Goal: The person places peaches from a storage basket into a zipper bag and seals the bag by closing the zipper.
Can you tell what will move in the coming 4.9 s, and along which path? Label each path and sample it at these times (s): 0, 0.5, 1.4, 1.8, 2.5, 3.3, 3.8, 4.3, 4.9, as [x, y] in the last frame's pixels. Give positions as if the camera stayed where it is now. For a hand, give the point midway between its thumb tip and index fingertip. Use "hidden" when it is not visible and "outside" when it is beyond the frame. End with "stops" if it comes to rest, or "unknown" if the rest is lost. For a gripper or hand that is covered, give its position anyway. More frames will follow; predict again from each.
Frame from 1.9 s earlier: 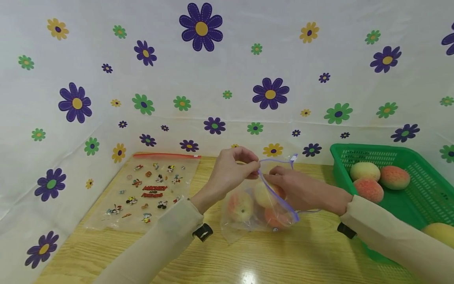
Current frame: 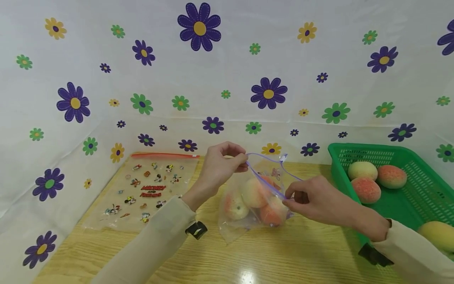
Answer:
clear zipper bag with purple zip: [255, 196] [260, 190] [270, 183] [270, 182] [273, 175] [274, 177] [273, 180] [273, 184] [272, 186]
yellow-pink peach: [254, 193] [251, 188] [249, 192] [249, 192] [256, 194] [262, 194] [261, 198] [260, 201] [261, 203]
left hand: [238, 154] [236, 154] [230, 144] [224, 132] [218, 140] [218, 144] [230, 149] [232, 156] [231, 158]
right hand: [275, 200] [285, 183] [296, 151] [297, 150] [309, 148] [311, 144] [263, 155] [240, 157] [238, 161]

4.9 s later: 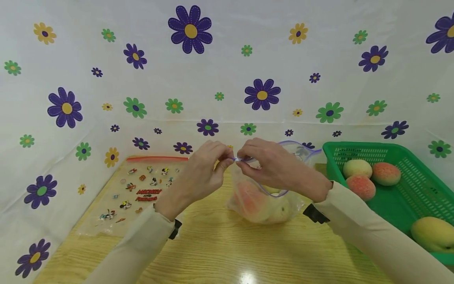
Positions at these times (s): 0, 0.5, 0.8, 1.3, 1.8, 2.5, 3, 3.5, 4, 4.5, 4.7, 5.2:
clear zipper bag with purple zip: [266, 187] [266, 187] [265, 187] [266, 187] [266, 183] [267, 184] [269, 185] [245, 184] [243, 176] [241, 188] [241, 188] [237, 196]
yellow-pink peach: [255, 205] [254, 204] [254, 204] [255, 204] [254, 202] [254, 201] [244, 182] [241, 173] [245, 177] [249, 186] [249, 187] [249, 191]
left hand: [224, 160] [224, 158] [223, 159] [225, 159] [227, 153] [224, 154] [225, 162] [223, 161] [202, 159] [201, 155] [206, 154] [264, 155]
right hand: [232, 163] [233, 162] [232, 163] [233, 161] [235, 155] [234, 151] [248, 130] [261, 139] [274, 135] [279, 154] [281, 155] [273, 157]

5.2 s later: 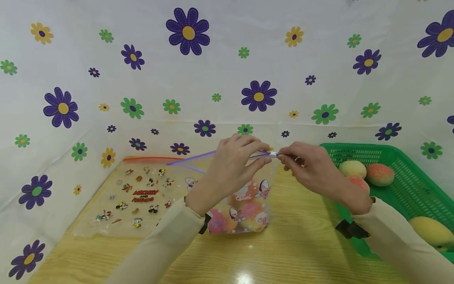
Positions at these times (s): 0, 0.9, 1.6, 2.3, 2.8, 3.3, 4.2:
left hand: [260, 155] [261, 160] [254, 162] [253, 165] [247, 164] [242, 164] [235, 166]
right hand: [270, 158] [268, 162] [268, 164] [267, 166] [270, 167] [273, 168] [276, 169]

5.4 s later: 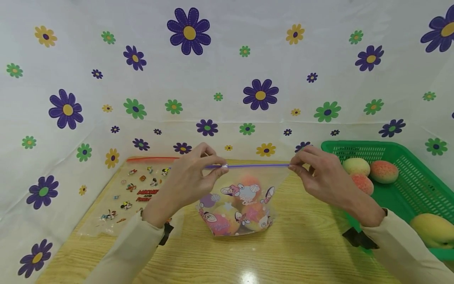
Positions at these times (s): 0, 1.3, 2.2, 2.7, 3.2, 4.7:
left hand: [220, 167] [211, 172] [211, 174] [212, 179] [207, 178] [202, 183]
right hand: [281, 168] [280, 173] [279, 176] [279, 182] [280, 182] [283, 184]

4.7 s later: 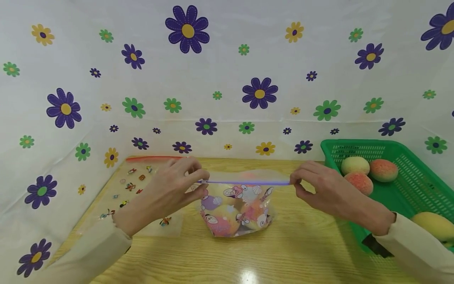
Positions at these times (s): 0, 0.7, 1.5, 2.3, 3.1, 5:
clear zipper bag with purple zip: [236, 205] [236, 204] [236, 204] [237, 203] [237, 196] [248, 161]
yellow-pink peach: [247, 191] [247, 190] [247, 190] [248, 191] [248, 187] [256, 158]
left hand: [201, 182] [189, 178] [183, 176] [179, 175] [182, 164] [120, 186]
right hand: [282, 183] [284, 182] [285, 182] [285, 179] [278, 164] [285, 155]

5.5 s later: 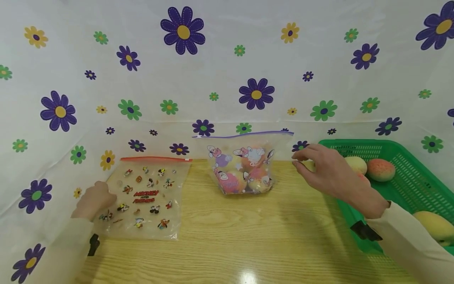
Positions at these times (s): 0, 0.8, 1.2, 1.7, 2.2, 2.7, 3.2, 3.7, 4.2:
Mickey zipper bag with red zip: [142, 197] [145, 168] [143, 161] [171, 182] [207, 172] [222, 169] [228, 166] [245, 179] [223, 200]
left hand: [108, 194] [104, 170] [111, 178] [167, 209] [218, 205] [236, 200] [240, 205] [227, 162] [243, 164]
right hand: [283, 163] [281, 168] [280, 170] [274, 174] [256, 190] [248, 179] [258, 176] [280, 190] [263, 220]

